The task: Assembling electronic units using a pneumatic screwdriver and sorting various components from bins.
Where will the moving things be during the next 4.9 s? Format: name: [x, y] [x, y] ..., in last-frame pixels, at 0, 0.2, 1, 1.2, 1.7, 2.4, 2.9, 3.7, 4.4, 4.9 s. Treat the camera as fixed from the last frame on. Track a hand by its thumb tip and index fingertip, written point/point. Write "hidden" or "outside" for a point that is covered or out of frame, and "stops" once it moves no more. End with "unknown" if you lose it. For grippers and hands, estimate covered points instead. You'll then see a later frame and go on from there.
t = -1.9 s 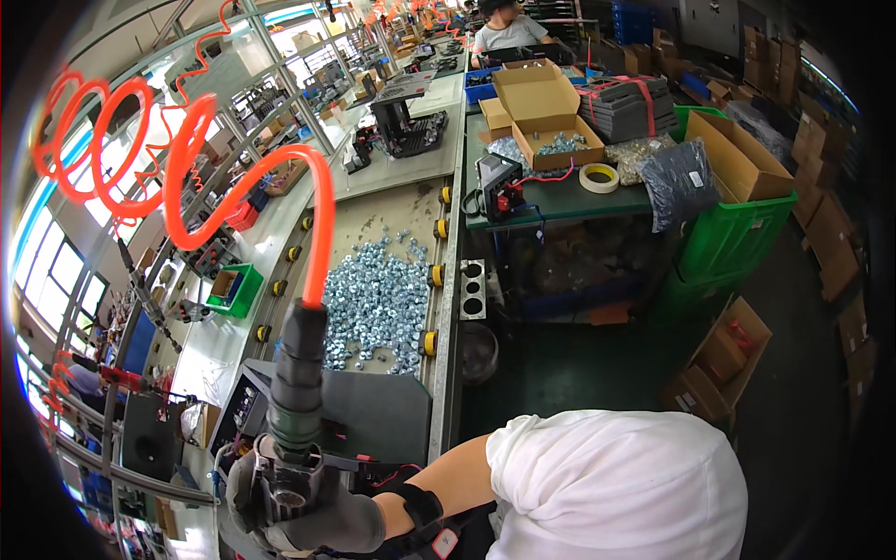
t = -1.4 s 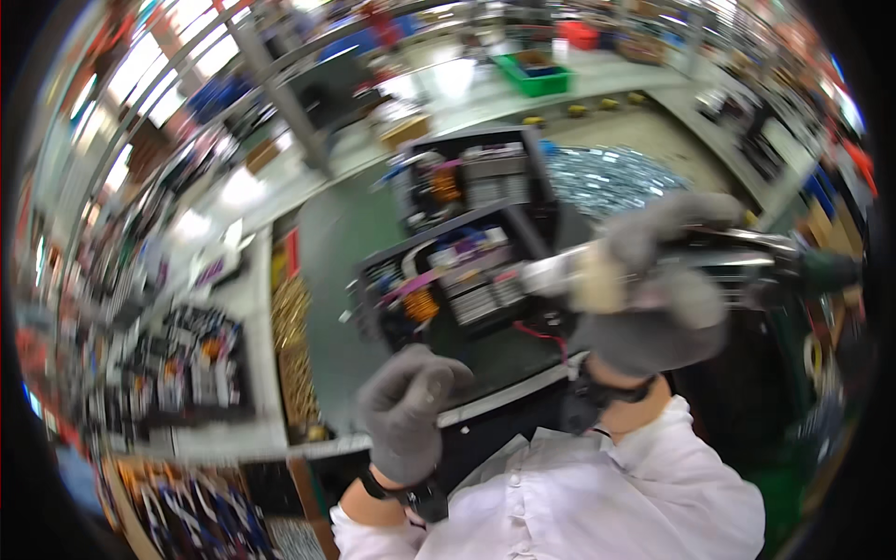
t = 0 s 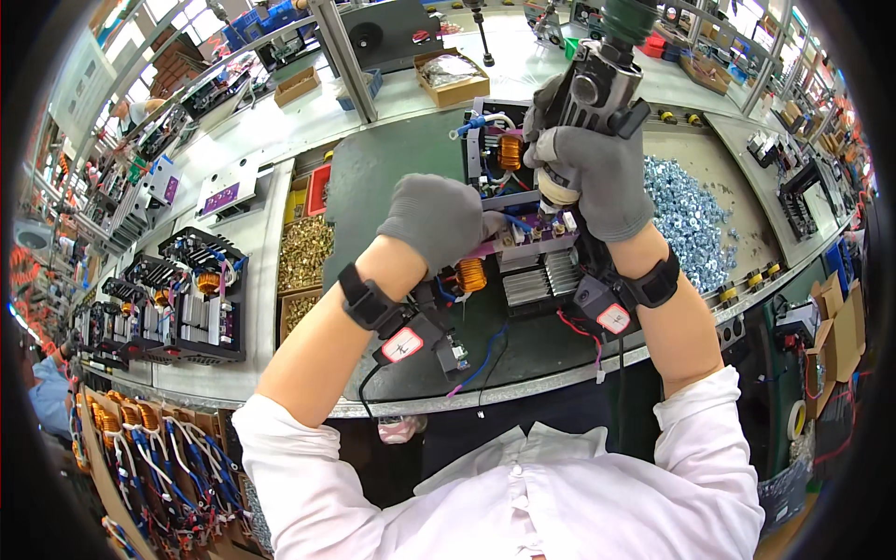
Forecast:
pneumatic screwdriver: [595, 91] [592, 97] [786, 298] [780, 310] [769, 310] [779, 207] [714, 91] [638, 55] [611, 39] [598, 37]
left hand: [495, 226]/[453, 221] [499, 221]/[453, 222] [511, 233]/[540, 240] [521, 237]/[553, 249] [553, 226]/[581, 254] [529, 97]/[506, 76] [532, 108]/[541, 103] [553, 123]/[533, 115] [556, 126]/[532, 115] [529, 120]/[507, 120]
right hand: [548, 144]/[540, 123] [544, 145]/[538, 129] [766, 312]/[804, 204] [764, 320]/[801, 224] [741, 310]/[803, 252] [766, 199]/[786, 158] [674, 75]/[682, 57] [604, 65]/[607, 46] [584, 50]/[583, 41] [573, 52]/[573, 47]

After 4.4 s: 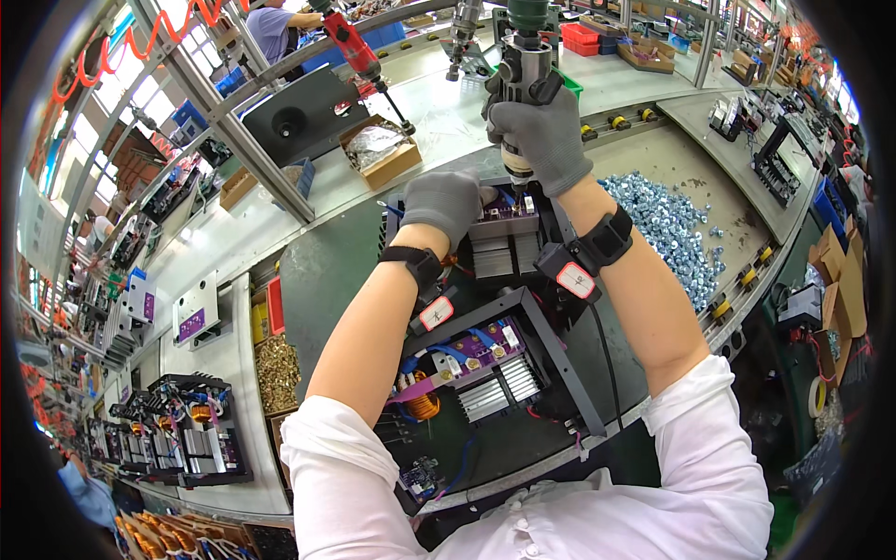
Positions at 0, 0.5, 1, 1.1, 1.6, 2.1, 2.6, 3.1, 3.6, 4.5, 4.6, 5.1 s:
pneumatic screwdriver: [525, 84] [508, 84] [489, 73] [540, 47] [747, 225] [713, 291] [682, 304] [775, 208] [607, 104] [523, 79] [525, 78] [477, 78]
left hand: [490, 197]/[463, 188] [459, 199]/[437, 201] [408, 168]/[404, 156] [403, 167]/[400, 152] [459, 207]/[487, 230] [436, 218]/[472, 245] [445, 230]/[477, 226] [402, 200]/[391, 203] [469, 210]/[471, 202] [461, 198]/[445, 191] [458, 195]/[444, 189] [455, 190]/[445, 186]
right hand: [493, 112]/[491, 97] [482, 115]/[481, 107] [465, 103]/[469, 87] [488, 64]/[505, 53] [704, 205]/[727, 175] [664, 299]/[707, 237] [613, 314]/[632, 238] [758, 176]/[739, 138] [545, 118]/[559, 91] [494, 101]/[495, 100] [496, 101]/[499, 101] [452, 117]/[458, 99]

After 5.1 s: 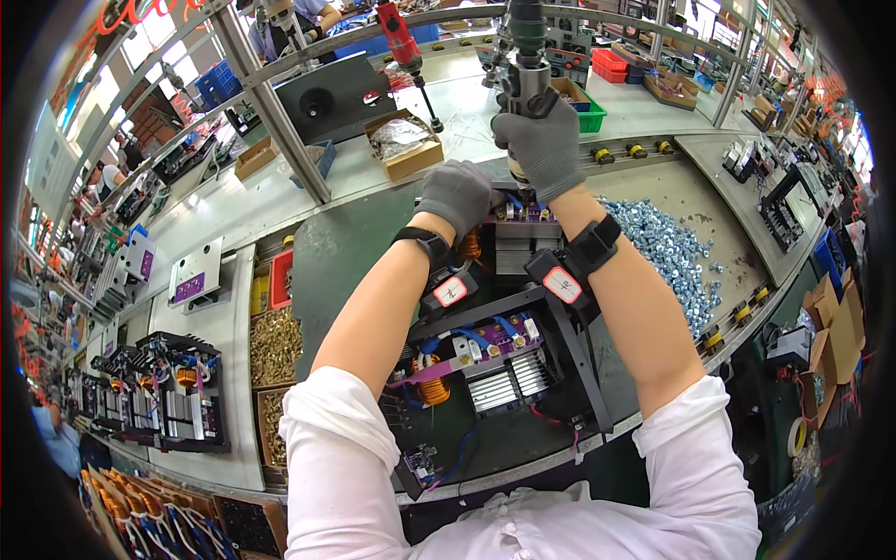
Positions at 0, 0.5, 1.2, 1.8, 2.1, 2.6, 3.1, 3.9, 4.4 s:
pneumatic screwdriver: [525, 87] [545, 84] [750, 379] [707, 411] stops
black electronic unit chassis: [487, 384] [487, 384] [481, 359] [421, 349] [396, 357] [373, 363] [327, 382] [272, 413] hidden
black electronic unit chassis: [512, 241] [512, 241] [512, 241] [512, 241] [491, 259] [560, 274] [457, 339] [322, 388] [322, 388]
dark green work pallet: [469, 347] [469, 347] [469, 347] [469, 347] [469, 347] [469, 347] [367, 371] [307, 392] [307, 392]
left hand: [479, 191]/[469, 185] [491, 191]/[472, 176] [419, 444]/[425, 433] [516, 447]/[475, 403] [447, 443]/[427, 424] [441, 396]/[407, 402] [385, 429]/[367, 433] [517, 456]/[512, 456] [527, 450]/[530, 447]
right hand: [494, 119]/[501, 104] [513, 108]/[514, 97] [734, 376]/[751, 352] [656, 365]/[666, 345] [575, 262]/[560, 256] [686, 244]/[667, 226] [563, 293]/[539, 286] [583, 390]/[590, 371] [574, 421]/[573, 421]

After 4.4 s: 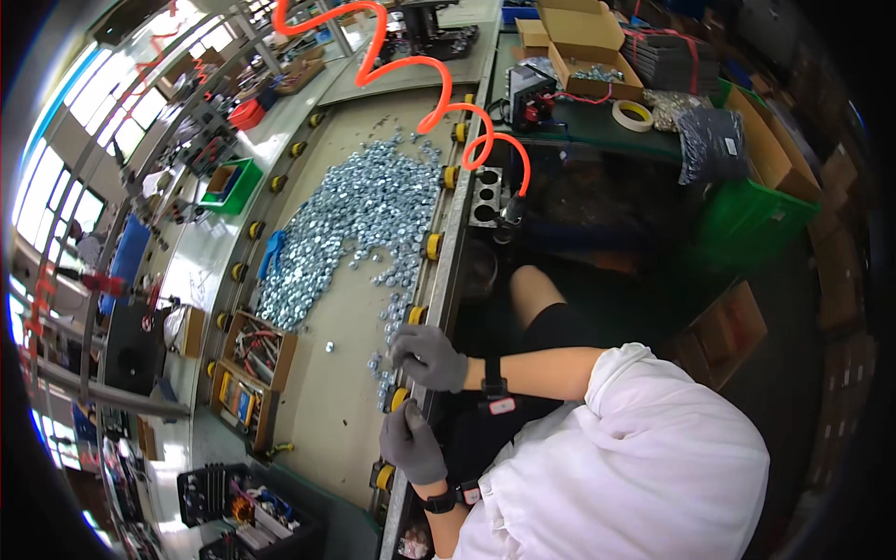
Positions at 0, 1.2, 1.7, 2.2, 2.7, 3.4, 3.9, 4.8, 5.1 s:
cardboard box of silver flange nuts: [591, 64] [591, 64] [591, 64] [584, 79] [612, 57] [741, 74] [762, 114] [748, 112] [746, 93]
cardboard box of round black and brass parts: hidden hidden hidden hidden hidden [555, 31] [551, 47] [561, 101] [567, 92]
left hand: [410, 409]/[410, 405] [438, 330]/[406, 299] [513, 285]/[500, 299] [553, 62]/[549, 62] [487, 9]/[481, 18] [527, 11]/[524, 9] [521, 17]/[509, 19] [528, 72]/[526, 69] [547, 73]/[542, 77]
right hand: [405, 358]/[401, 360] [673, 250]/[671, 250] [623, 113]/[632, 103] [614, 109]/[618, 110] [667, 101]/[665, 99] [800, 165]/[797, 162] [815, 210]/[811, 209] [792, 204]/[786, 201] [803, 184]/[801, 184]

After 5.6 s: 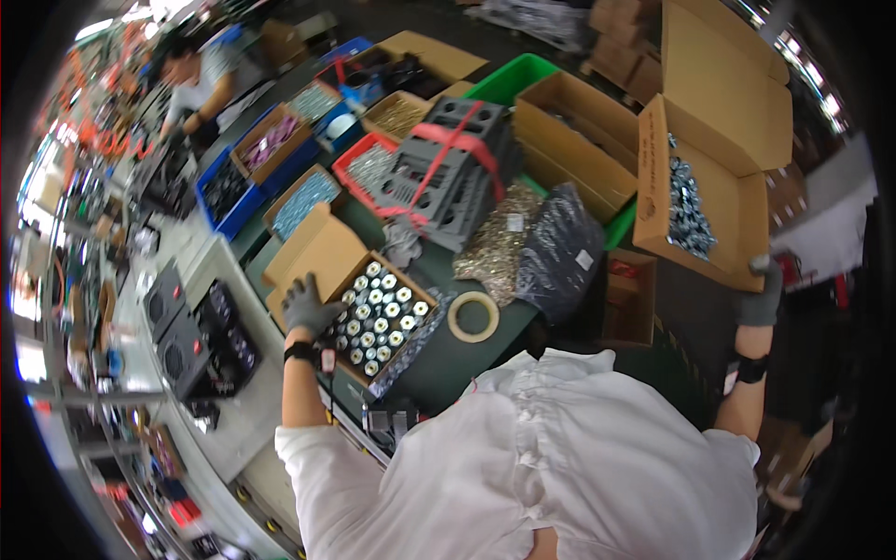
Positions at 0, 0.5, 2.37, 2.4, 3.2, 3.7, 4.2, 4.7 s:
cardboard box of silver flange nuts: [707, 189] [696, 221] [554, 242] [554, 241] [557, 238] [442, 123] [358, 136] [360, 139]
left hand: [343, 308]/[308, 273] [344, 272]/[343, 266] [505, 266]/[496, 246] [506, 270]/[499, 250] [518, 258]/[498, 247] [419, 186]/[419, 180] [334, 171]/[336, 173] [358, 178]/[350, 196]
right hand: [758, 264]/[746, 237] [730, 276]/[728, 278] [592, 216]/[591, 189] [591, 216]/[592, 189] [609, 233]/[588, 205] [644, 134]/[618, 129] [673, 237]/[662, 234] [652, 240]/[643, 236]

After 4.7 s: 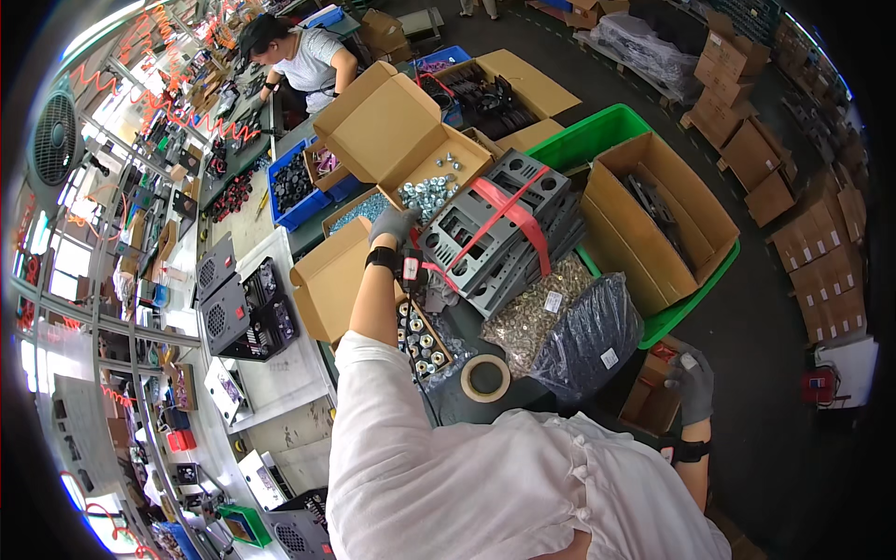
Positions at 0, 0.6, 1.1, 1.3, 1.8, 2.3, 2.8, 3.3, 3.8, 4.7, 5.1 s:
black module with heatsink and red wire: [386, 448] [386, 448] [386, 448] [386, 448] [386, 448] [386, 448] [386, 448] [382, 438] [302, 444] [286, 220] [340, 215]
left hand: [417, 211]/[407, 224] [410, 302]/[416, 298] [468, 406]/[465, 414] [467, 405]/[464, 413] [492, 404]/[479, 411] [508, 409]/[490, 409] [499, 436]/[494, 431] [406, 443]/[368, 455] [304, 457]/[286, 448] [270, 230]/[271, 225] [332, 211]/[327, 202]
right hand: [686, 357]/[681, 348] [652, 457]/[651, 458] [575, 524]/[577, 523] [559, 532]/[569, 526] [626, 490]/[628, 491] [636, 368]/[636, 357] [567, 347]/[565, 322] [555, 341]/[549, 306] [503, 368]/[491, 350] [561, 359]/[557, 345] [561, 362]/[557, 348]

